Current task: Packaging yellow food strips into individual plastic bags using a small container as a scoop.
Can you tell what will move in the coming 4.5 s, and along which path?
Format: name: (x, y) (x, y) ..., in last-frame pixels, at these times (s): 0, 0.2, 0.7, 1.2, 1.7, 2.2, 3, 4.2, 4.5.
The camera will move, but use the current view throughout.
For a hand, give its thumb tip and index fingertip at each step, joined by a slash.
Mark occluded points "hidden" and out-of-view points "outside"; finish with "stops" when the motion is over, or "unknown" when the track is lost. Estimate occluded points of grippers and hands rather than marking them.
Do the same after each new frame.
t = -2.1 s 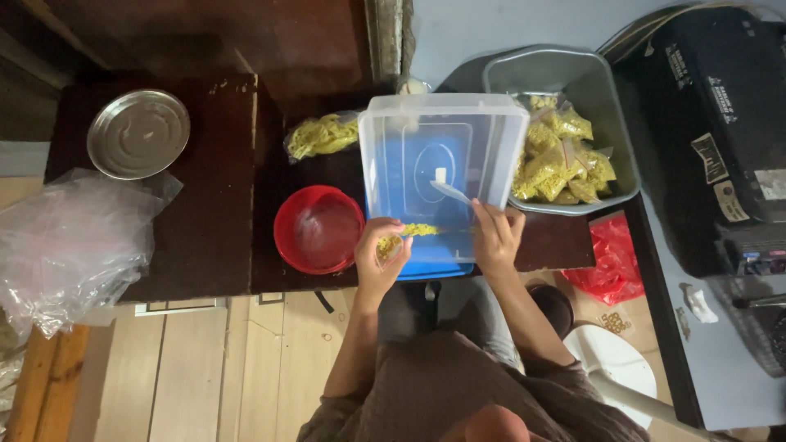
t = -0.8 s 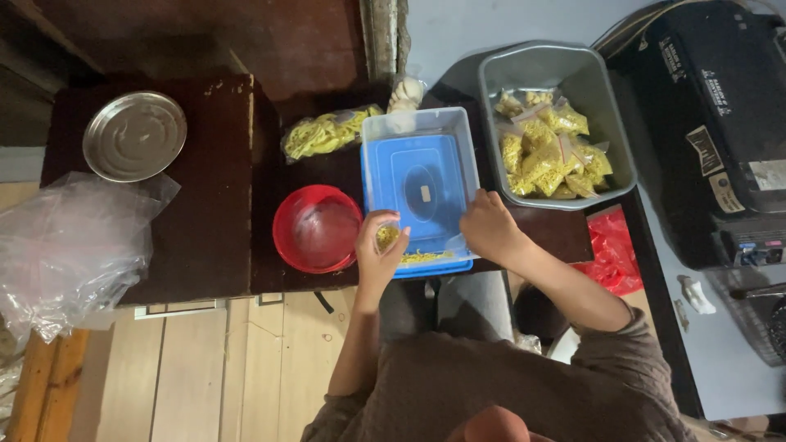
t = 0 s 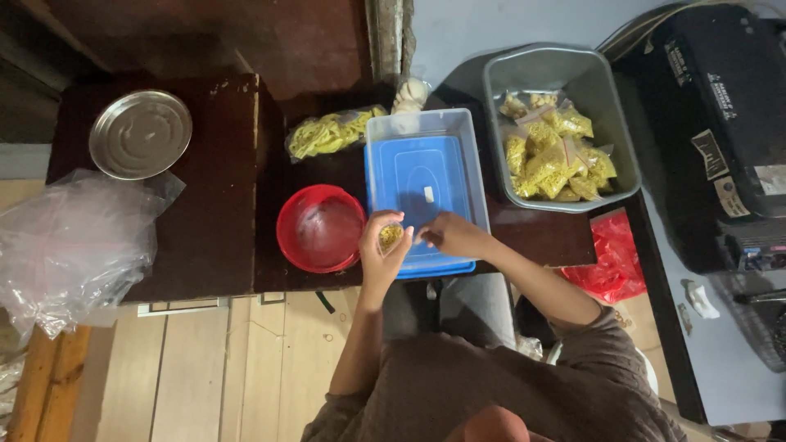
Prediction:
clear plastic spoon: (420, 239) (420, 239) (439, 218) (432, 209) (430, 199) (420, 224) (422, 253) (432, 214) (437, 202)
small zip bag of yellow strips: (389, 235) (386, 234) (388, 230) (407, 226) (399, 231) (393, 237) (393, 235) (407, 236) (392, 234)
left hand: (413, 227)/(403, 220) (410, 228)/(400, 218) (413, 223)/(400, 214) (431, 230)/(414, 219) (428, 226)/(417, 213) (390, 218)/(379, 205) (401, 220)/(388, 206) (434, 237)/(426, 224) (411, 222)/(411, 212)
right hand: (424, 236)/(425, 245) (424, 233)/(426, 240) (464, 211)/(454, 205) (462, 199)/(451, 198) (477, 201)/(449, 194) (438, 229)/(426, 227) (432, 243)/(425, 248) (459, 209)/(446, 208) (464, 206)/(453, 200)

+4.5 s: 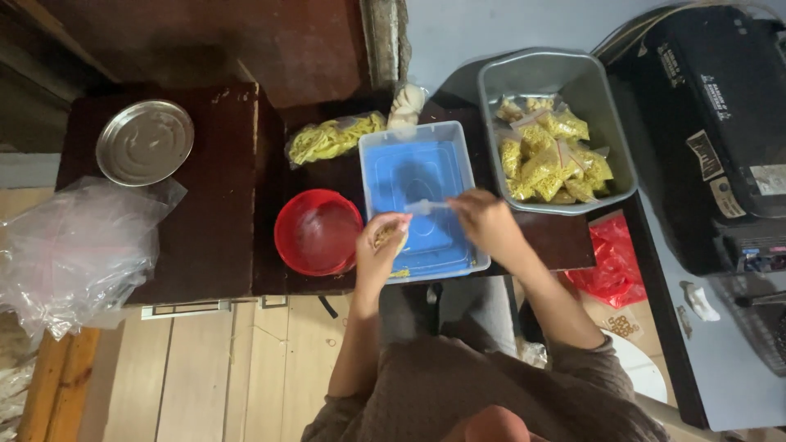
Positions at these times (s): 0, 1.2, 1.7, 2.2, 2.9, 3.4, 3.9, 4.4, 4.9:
empty clear plastic container: (422, 201) (422, 200) (423, 193) (426, 188) (422, 185) (424, 183) (422, 185) (413, 186) (411, 187)
clear plastic spoon: (432, 206) (440, 221) (443, 216) (461, 232) (429, 251) (426, 250) (423, 248) (442, 220) (417, 211)
left hand: (407, 226)/(407, 216) (404, 228)/(398, 216) (406, 229)/(402, 217) (402, 223)/(396, 218) (399, 222)/(396, 221) (398, 225)/(394, 223) (398, 223)/(390, 220) (400, 215)/(389, 209) (415, 224)/(399, 218)
right hand: (460, 210)/(448, 204) (457, 229)/(459, 225) (463, 227)/(459, 221) (479, 232)/(480, 234) (453, 254)/(453, 257) (418, 261)/(421, 267) (434, 244)/(428, 245) (467, 217)/(465, 216) (446, 203)/(437, 203)

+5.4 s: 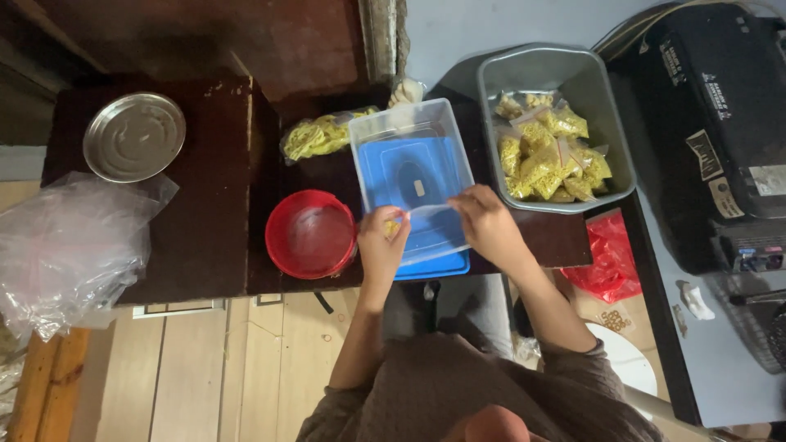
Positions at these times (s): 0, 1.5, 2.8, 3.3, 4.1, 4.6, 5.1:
empty clear plastic container: (413, 183) (421, 170) (432, 182) stops
clear plastic spoon: (430, 209) (420, 232) (449, 194) hidden hidden hidden hidden
small zip bag of yellow strips: (391, 228) (389, 235) (400, 226) (428, 237) stops
left hand: (407, 218)/(399, 214) (409, 217)/(403, 219) (426, 219)/(422, 208) (425, 218)/(432, 202) (416, 220)/(412, 223) (432, 223)/(431, 222) (410, 222)/(423, 219)
right hand: (458, 208)/(452, 205) (435, 235)/(432, 238) (488, 201)/(472, 195) (436, 224)/(434, 222) (442, 215)/(439, 215) (432, 223)/(430, 221) (444, 218)/(439, 218)

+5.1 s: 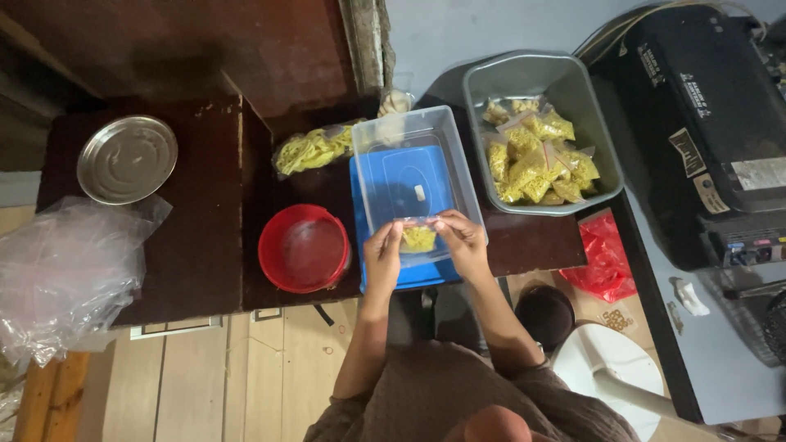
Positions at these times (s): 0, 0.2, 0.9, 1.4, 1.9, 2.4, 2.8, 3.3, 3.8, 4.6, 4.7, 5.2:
empty clear plastic container: (418, 187) (418, 187) (418, 187) (415, 191) (423, 178) (426, 161) (446, 158) (508, 144) (570, 118) (416, 192) (414, 194) (419, 204)
blue plastic lid: (405, 217) (405, 217) (405, 217) (405, 217) (404, 214) (404, 218) (404, 215) (397, 213) (388, 215) (411, 197) (409, 194) (418, 199)
clear plastic spoon: hidden hidden hidden (423, 211) (476, 186) (497, 170) (524, 178) (585, 194) (609, 201) (489, 192) stops
small zip bag of yellow strips: (418, 236) (444, 226) (561, 145) stops
red plastic tub: (303, 248) (303, 248) (303, 248) (303, 248) (303, 248) (285, 242) stops
left hand: (399, 227)/(412, 224) (396, 226)/(414, 212) (384, 247)/(381, 230) (401, 270)/(380, 246) (382, 258)/(363, 238) (359, 209)/(352, 209) (355, 207)/(349, 204) (347, 212)/(343, 200) (330, 223)/(323, 214) (354, 185)/(349, 176) (353, 182)/(349, 171) (364, 185)/(357, 176)
right hand: (432, 222)/(427, 222) (467, 207)/(457, 209) (436, 253)/(440, 247) (437, 223)/(435, 214) (460, 201)/(481, 199) (484, 183)/(485, 186) (501, 193)/(504, 189) (554, 197)/(549, 205) (571, 194)/(567, 200) (471, 209)/(468, 210) (471, 209)/(466, 211) (477, 205)/(474, 212)

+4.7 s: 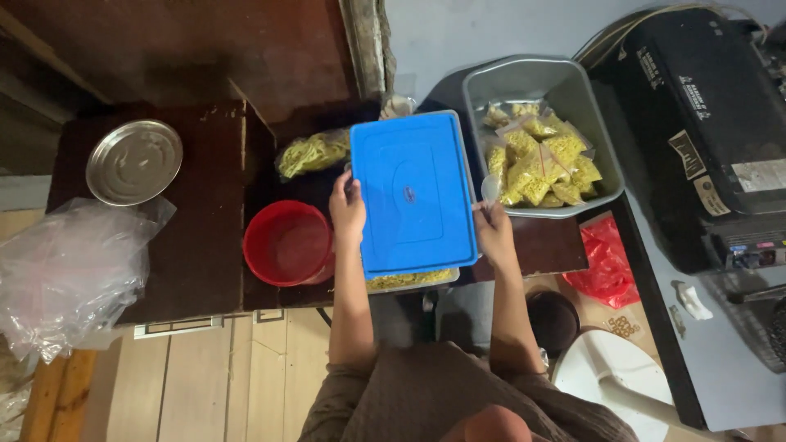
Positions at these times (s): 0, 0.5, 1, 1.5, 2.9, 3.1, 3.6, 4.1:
empty clear plastic container: (418, 194) (422, 204) (419, 211) (421, 214) (464, 220) (480, 225) (538, 247) (514, 258)
blue plastic lid: (413, 194) (421, 199) (416, 205) (420, 208) (466, 217) (484, 222) (549, 244) (520, 253)
clear plastic spoon: (490, 193) (491, 197) (488, 205) (488, 204) (543, 219) (565, 224) (638, 246) (605, 242)
clear container full of yellow strips: (410, 277) (410, 277) (410, 277) (410, 277) (386, 223) (393, 223) (404, 196) (342, 161)
left hand: (357, 182)/(353, 171) (368, 185)/(362, 176) (367, 187)/(355, 173) (368, 191)/(360, 179) (353, 212)/(342, 211) (350, 214)/(343, 208) (350, 186)/(340, 185) (280, 177)/(272, 176)
right hand: (474, 209)/(470, 212) (480, 206)/(478, 213) (468, 223)/(481, 216) (472, 228)/(483, 228) (518, 227)/(518, 234) (537, 236)/(538, 242) (594, 255)/(593, 247) (581, 261)/(581, 250)

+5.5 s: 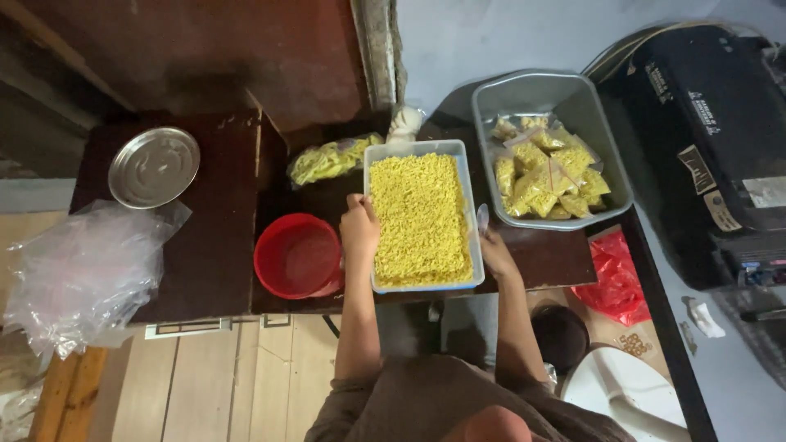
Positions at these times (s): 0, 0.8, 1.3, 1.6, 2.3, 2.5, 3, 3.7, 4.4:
clear plastic spoon: (483, 221) (484, 215) (477, 215) (439, 229) (420, 245) (415, 244) (412, 242) (418, 240) (420, 250)
red plastic tub: (298, 255) (298, 255) (303, 248) (313, 243) (322, 243) stops
small empty zip bag: hidden hidden hidden hidden hidden hidden (327, 231) (328, 221) (379, 229)
left hand: (367, 201)/(364, 203) (377, 220)/(366, 208) (349, 244)/(344, 255) (340, 230)/(339, 246) (334, 255)/(336, 250) (332, 245)/(335, 240) (335, 249)/(312, 225) (337, 222)/(320, 216) (386, 226)/(379, 238)
right hand: (471, 231)/(468, 231) (477, 223)/(475, 233) (488, 225)/(481, 229) (455, 239)/(450, 234) (436, 246)/(427, 243) (434, 246)/(425, 242) (434, 245)/(425, 241) (438, 247)/(430, 242) (436, 251)/(433, 247)

